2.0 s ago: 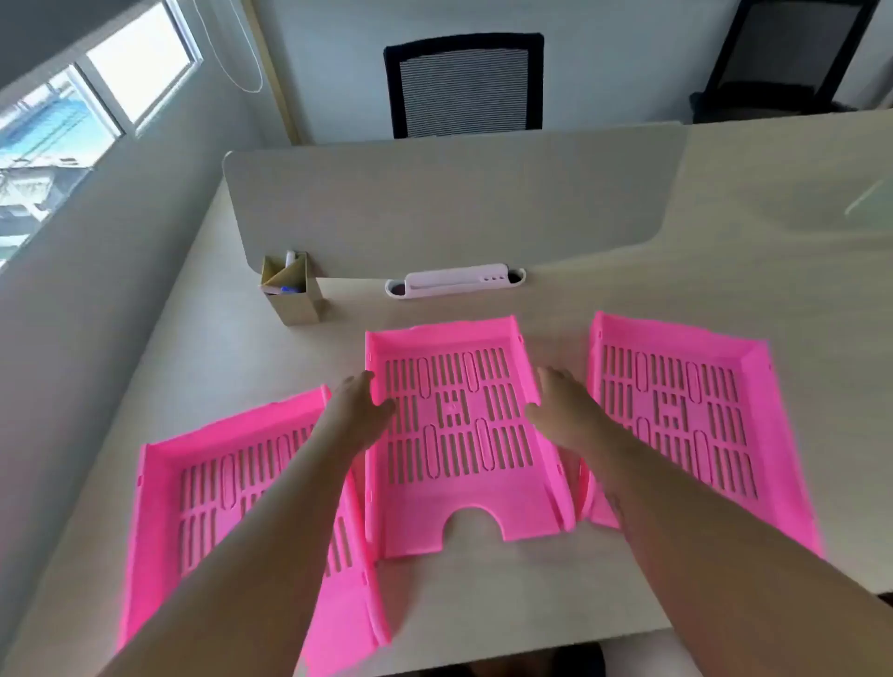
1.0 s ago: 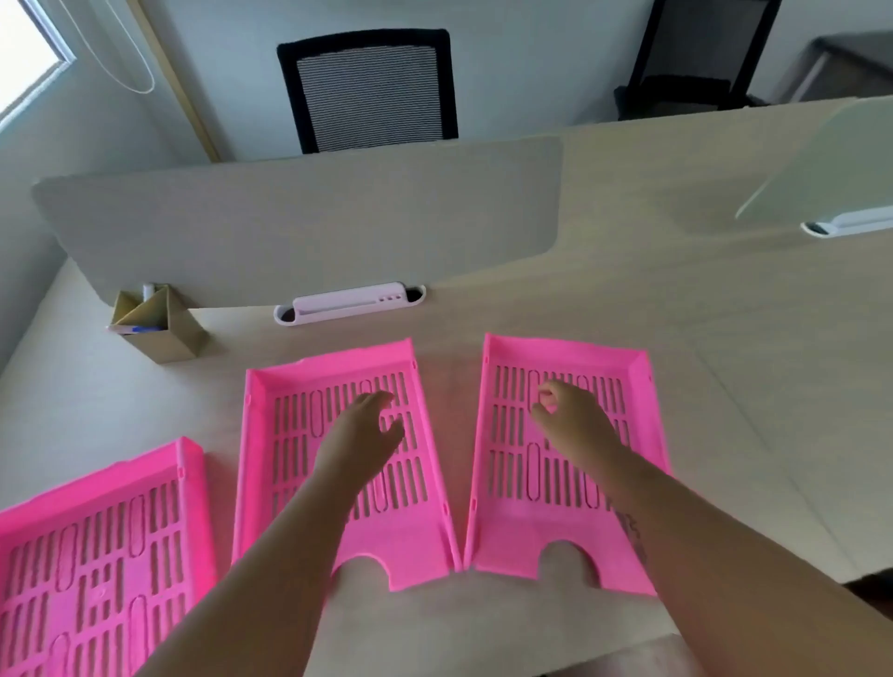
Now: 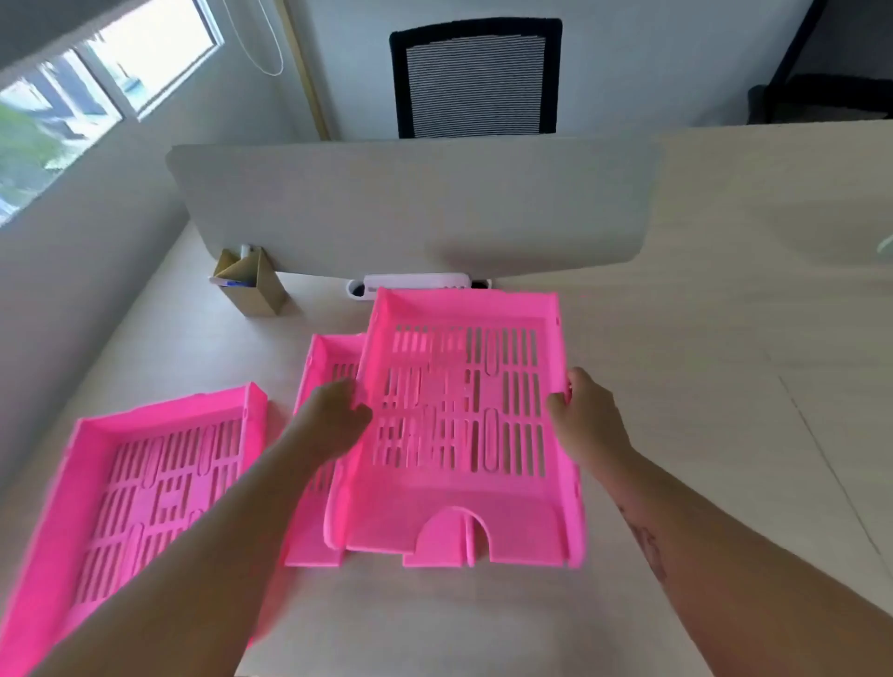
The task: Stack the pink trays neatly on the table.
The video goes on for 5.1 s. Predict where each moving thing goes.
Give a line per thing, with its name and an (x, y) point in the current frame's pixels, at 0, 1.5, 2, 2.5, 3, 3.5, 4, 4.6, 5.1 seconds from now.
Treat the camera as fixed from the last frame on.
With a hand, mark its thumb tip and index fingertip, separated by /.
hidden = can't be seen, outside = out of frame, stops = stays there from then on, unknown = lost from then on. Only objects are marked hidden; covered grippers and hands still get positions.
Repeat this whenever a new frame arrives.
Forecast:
pink plastic paper tray: (165, 503) (165, 503) (165, 503) (180, 511) (184, 499) (142, 389) (341, 371) (381, 383) (376, 381)
pink plastic paper tray: (460, 408) (384, 410) stops
left hand: (356, 406)/(356, 409) (262, 410)/(253, 408) (64, 544)/(53, 533) (4, 612)/outside outside/(17, 610) outside (165, 446)/(178, 465) (239, 438)/(253, 454) (247, 484)/(266, 475)
right hand: (558, 392)/(557, 393) (453, 376)/(479, 355) (241, 415)/(253, 395) (181, 522)/(213, 454) (228, 532)/(246, 490) (177, 411)/(193, 377) (415, 411)/(408, 388) (460, 411)/(455, 387) (447, 436)/(452, 410)

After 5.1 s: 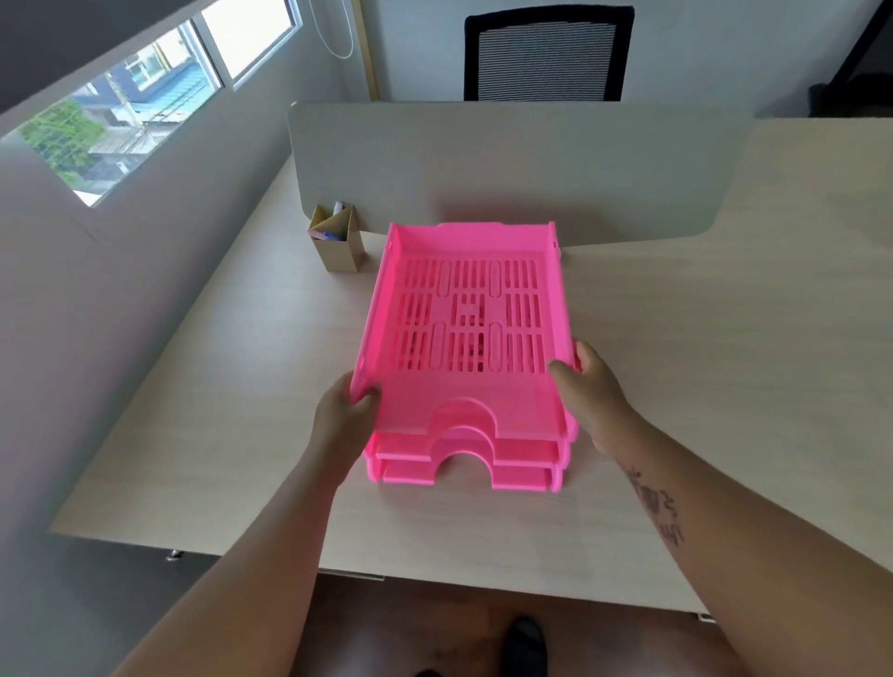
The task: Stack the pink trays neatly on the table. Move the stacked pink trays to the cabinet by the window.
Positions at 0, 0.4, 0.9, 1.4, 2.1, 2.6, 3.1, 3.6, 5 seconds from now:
pink plastic paper tray: (467, 324) (466, 325) (468, 325) (476, 299) outside outside hidden hidden hidden
pink plastic paper tray: (465, 461) (465, 461) (464, 458) (470, 426) (474, 203) (193, 363) outside hidden hidden
pink plastic paper tray: (465, 426) (465, 426) (466, 423) (473, 385) (467, 139) (117, 310) hidden hidden hidden
left hand: (369, 394)/(386, 388) (389, 407)/(386, 390) (382, 402)/(403, 399) (363, 344)/(400, 366) (298, 76)/(348, 134) outside unknown
right hand: (552, 362)/(551, 345) (552, 404)/(554, 386) (541, 403)/(536, 403) (572, 365)/(541, 384) (618, 30)/(561, 93) (219, 130)/(225, 200) unknown

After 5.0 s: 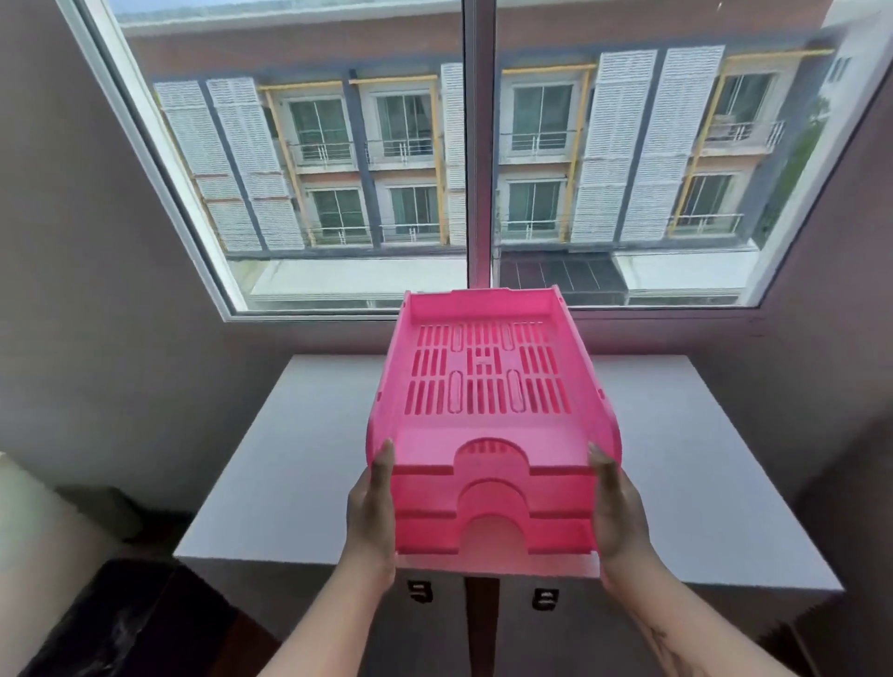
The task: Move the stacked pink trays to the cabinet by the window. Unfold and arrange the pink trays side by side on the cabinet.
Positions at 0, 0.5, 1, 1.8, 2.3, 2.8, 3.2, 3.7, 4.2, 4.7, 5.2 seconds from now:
pink plastic paper tray: (484, 370) (483, 368) (483, 370) (268, 383) (285, 423) (281, 431) stops
pink plastic paper tray: (490, 472) (487, 469) (478, 403) (478, 403) (478, 403) (478, 403) (478, 403) (482, 403) (661, 401) (663, 427) (638, 420)
left hand: (387, 436)/(410, 443) (397, 426)/(406, 421) (392, 389)/(400, 375) (110, 443)/(132, 413) (160, 486)/(171, 454) (157, 384)/(148, 372) (345, 371)/(339, 356) (394, 414)/(403, 409) (575, 404)/(573, 404) (604, 437)/(582, 395) (592, 414)/(557, 388)
right hand: (593, 444)/(566, 445) (578, 432)/(567, 426) (582, 385)/(600, 361) (344, 386)/(341, 368) (351, 422)/(347, 413) (307, 356)/(322, 336) (496, 353)/(507, 334) (583, 422)/(574, 415) (813, 439)/(785, 420) (806, 459)/(776, 434) (739, 444)/(746, 414)

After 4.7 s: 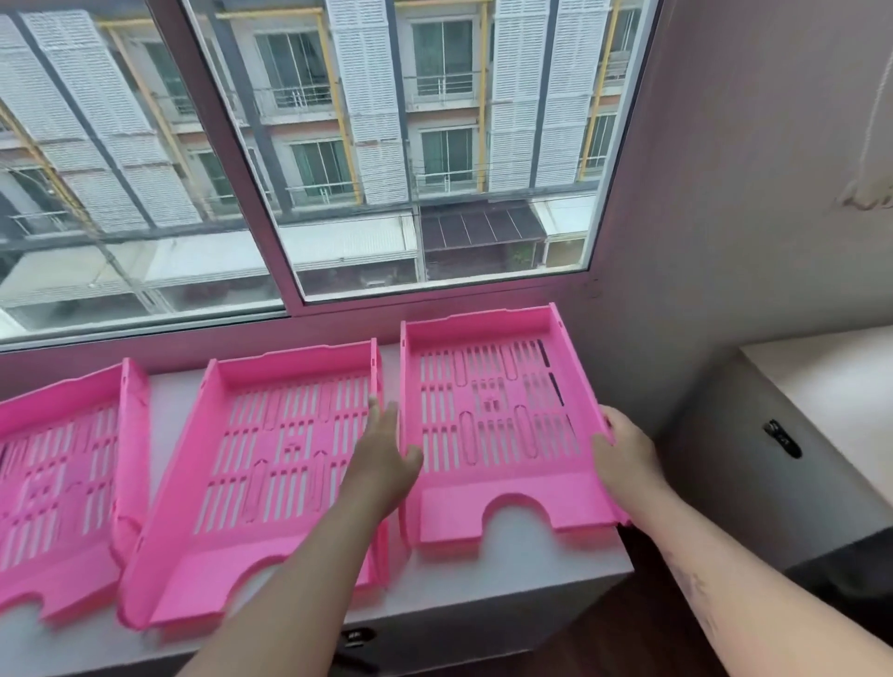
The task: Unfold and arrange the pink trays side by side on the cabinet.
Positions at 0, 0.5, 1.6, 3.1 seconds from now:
pink plastic paper tray: (491, 415) (470, 408) (476, 394) (476, 394)
left hand: (413, 446)/(394, 398) (400, 422)/(370, 393) (303, 440)/(285, 411) (180, 501)/(156, 451)
right hand: (606, 438)/(585, 412) (550, 430)/(560, 394) (423, 411)/(438, 379) (338, 448)/(357, 397)

